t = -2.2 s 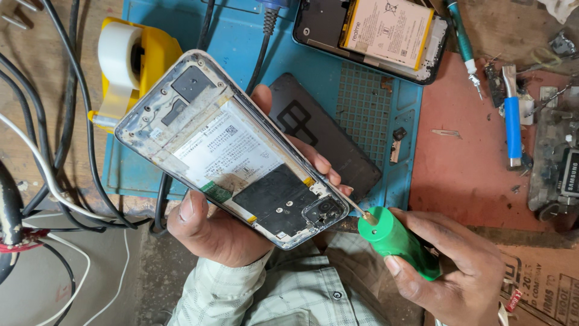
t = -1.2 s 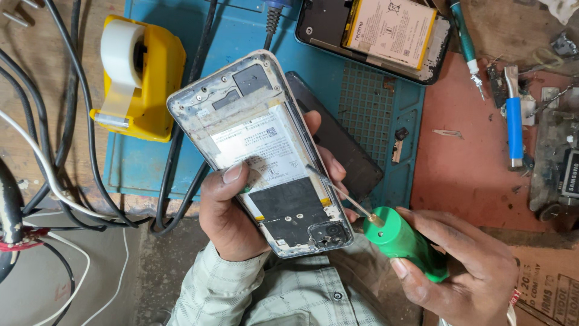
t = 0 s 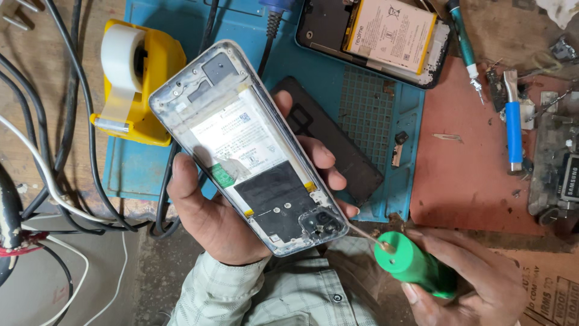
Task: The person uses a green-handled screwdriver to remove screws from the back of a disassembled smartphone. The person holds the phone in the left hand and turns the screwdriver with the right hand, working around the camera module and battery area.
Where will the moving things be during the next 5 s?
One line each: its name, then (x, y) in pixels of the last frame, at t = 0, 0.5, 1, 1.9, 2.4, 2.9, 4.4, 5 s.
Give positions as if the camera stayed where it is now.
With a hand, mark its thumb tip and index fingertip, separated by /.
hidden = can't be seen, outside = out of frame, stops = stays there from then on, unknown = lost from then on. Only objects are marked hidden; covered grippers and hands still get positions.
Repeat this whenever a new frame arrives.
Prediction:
opened smartphone with white battery and green sticker: (248, 149) (239, 141) (222, 140) (223, 138) (223, 139) (221, 138) (228, 138) (218, 138)
green-handled screwdriver: (409, 262) (399, 268) (387, 261) (392, 262) (391, 261) (392, 261) (398, 257) (384, 257)
left hand: (172, 161)/(284, 116) (150, 157)/(261, 102) (133, 168)/(235, 94) (134, 166)/(236, 96) (134, 169)/(237, 96) (131, 170)/(234, 95) (136, 164)/(244, 96) (126, 173)/(227, 94)
right hand: (406, 280)/(424, 235) (398, 289)/(412, 246) (382, 274)/(396, 232) (386, 274)/(398, 231) (385, 274)/(399, 232) (386, 272)/(402, 233) (394, 270)/(407, 226) (378, 272)/(392, 228)

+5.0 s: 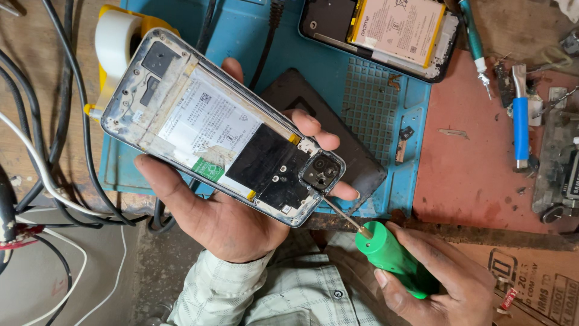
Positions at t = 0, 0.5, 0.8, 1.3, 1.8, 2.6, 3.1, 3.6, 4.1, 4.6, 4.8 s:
opened smartphone with white battery and green sticker: (223, 129) (222, 129) (223, 128) (227, 130) (227, 126) (227, 120) (222, 120) (214, 118) (201, 116) stops
green-handled screwdriver: (389, 254) (388, 254) (385, 251) (379, 249) (399, 258) (374, 270) (385, 269) (344, 273) (341, 275) stops
left hand: (127, 163)/(232, 83) (127, 165)/(233, 85) (129, 163)/(235, 83) (134, 162)/(239, 86) (155, 149)/(238, 86) (156, 151)/(250, 88) (161, 150)/(267, 111) (156, 163)/(268, 118) (149, 169)/(255, 115) stops
right hand: (382, 269)/(398, 225) (380, 272)/(395, 225) (379, 270)/(396, 223) (372, 263)/(389, 218) (394, 272)/(410, 229) (372, 287)/(378, 240) (375, 288)/(380, 240) (342, 285)/(344, 246) (336, 286)/(340, 245) stops

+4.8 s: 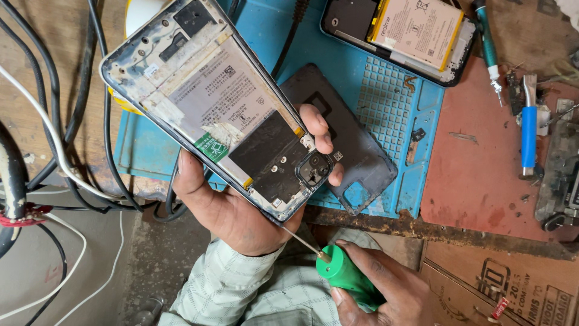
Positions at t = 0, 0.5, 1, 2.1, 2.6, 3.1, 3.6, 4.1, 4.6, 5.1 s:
opened smartphone with white battery and green sticker: (223, 103) (224, 104) (220, 106) (246, 118) (264, 104) (247, 104) (245, 106) (246, 69) (358, 34) (349, 61)
green-handled screwdriver: (344, 273) (341, 270) (332, 263) (337, 256) (371, 261) (412, 229) (415, 231) (422, 231) (512, 183) (490, 158)
left hand: (170, 156)/(275, 109) (169, 156)/(277, 109) (169, 160)/(281, 112) (157, 157)/(287, 100) (170, 119)/(293, 63) (154, 121)/(259, 62) (162, 130)/(256, 70) (166, 96)/(282, 38) outside/(404, 21) (242, 14)/(389, 36)
right hand: (341, 283)/(346, 242) (336, 284)/(342, 238) (326, 276)/(333, 232) (326, 267)/(341, 223) (365, 277)/(372, 229) (410, 246)/(427, 198) (408, 248)/(428, 200) (410, 247)/(433, 198) (492, 195)/(543, 151) (485, 178)/(512, 133)

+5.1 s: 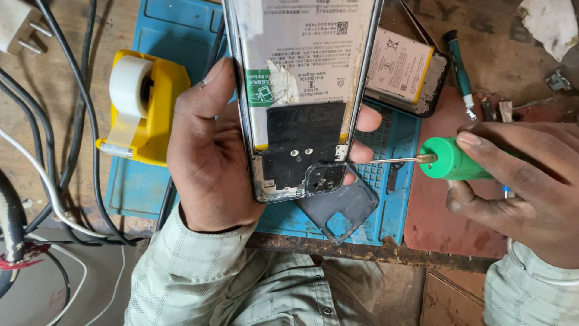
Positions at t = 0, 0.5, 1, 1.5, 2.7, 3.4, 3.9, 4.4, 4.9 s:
opened smartphone with white battery and green sticker: (302, 83) (314, 94) (318, 95) (327, 99) (332, 106) (317, 99) stops
green-handled screwdriver: (452, 160) (450, 168) (453, 169) (454, 170) (436, 180) (451, 177) (451, 180) stops
left hand: (214, 55)/(335, 63) (222, 70)/(343, 72) (241, 64)/(346, 74) (245, 73)/(345, 79) (254, 76)/(354, 88) (230, 71)/(337, 72) (231, 69)/(337, 76) (230, 73)/(335, 75) (232, 67)/(335, 67)
right hand: (455, 180)/(461, 135) (454, 184)/(457, 144) (442, 197)/(458, 146) (449, 198)/(461, 148) (441, 212)/(443, 156) (452, 209)/(455, 154) (451, 213)/(454, 158) (450, 218)/(452, 160) (446, 216)/(456, 159)

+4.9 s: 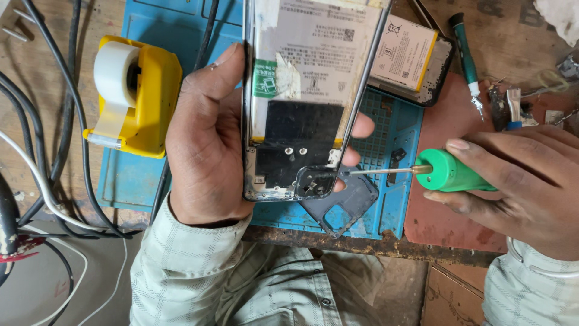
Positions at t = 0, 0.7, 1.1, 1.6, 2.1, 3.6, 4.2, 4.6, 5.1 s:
opened smartphone with white battery and green sticker: (310, 85) (281, 125) (281, 125) (281, 125) (281, 125) (281, 125) (282, 123) (249, 103) (288, 124)
green-handled screwdriver: (448, 171) (425, 203) (359, 242) (330, 255) (328, 280) (422, 259) (445, 201) (446, 201) (428, 214)
left hand: (217, 49)/(330, 49) (299, 149)/(254, 86) (327, 162)/(359, 151) (303, 168)/(330, 190) (291, 183)/(318, 198) (283, 245)/(253, 239) (328, 163)/(240, 93) (304, 152)/(217, 74) (272, 163)/(262, 79)
right hand: (445, 206)/(457, 148) (416, 226)/(422, 176) (379, 243)/(352, 202) (353, 274)/(335, 215) (362, 301)/(322, 236) (415, 282)/(434, 230) (431, 213)/(446, 171) (430, 212)/(448, 169) (421, 232)/(423, 185)

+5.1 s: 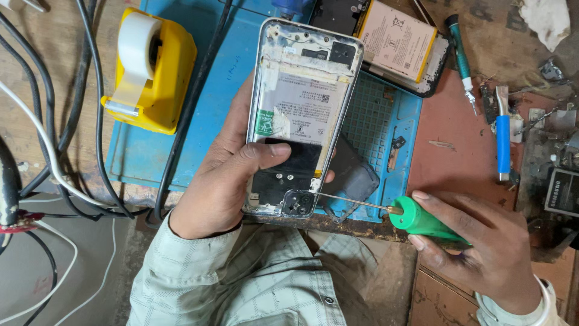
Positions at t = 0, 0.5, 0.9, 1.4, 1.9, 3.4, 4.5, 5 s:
opened smartphone with white battery and green sticker: (299, 122) (300, 126) (298, 127) (304, 132) (304, 135) (270, 114) (224, 97) (195, 154)
green-handled screwdriver: (422, 219) (410, 217) (409, 217) (407, 216) (404, 218) (398, 218) (389, 230) (371, 234)
left hand: (277, 160)/(272, 70) (238, 139)/(288, 64) (237, 136)/(291, 67) (251, 141)/(299, 75) (248, 137)/(299, 76) (190, 94)/(268, 51) (154, 134)/(234, 66) (212, 201)/(220, 114)
right hand: (414, 235)/(421, 191) (408, 236)/(410, 193) (406, 238)/(406, 193) (403, 236)/(404, 194) (401, 237)/(402, 197) (396, 228)/(399, 193) (382, 247)/(403, 201) (361, 245)/(380, 205)

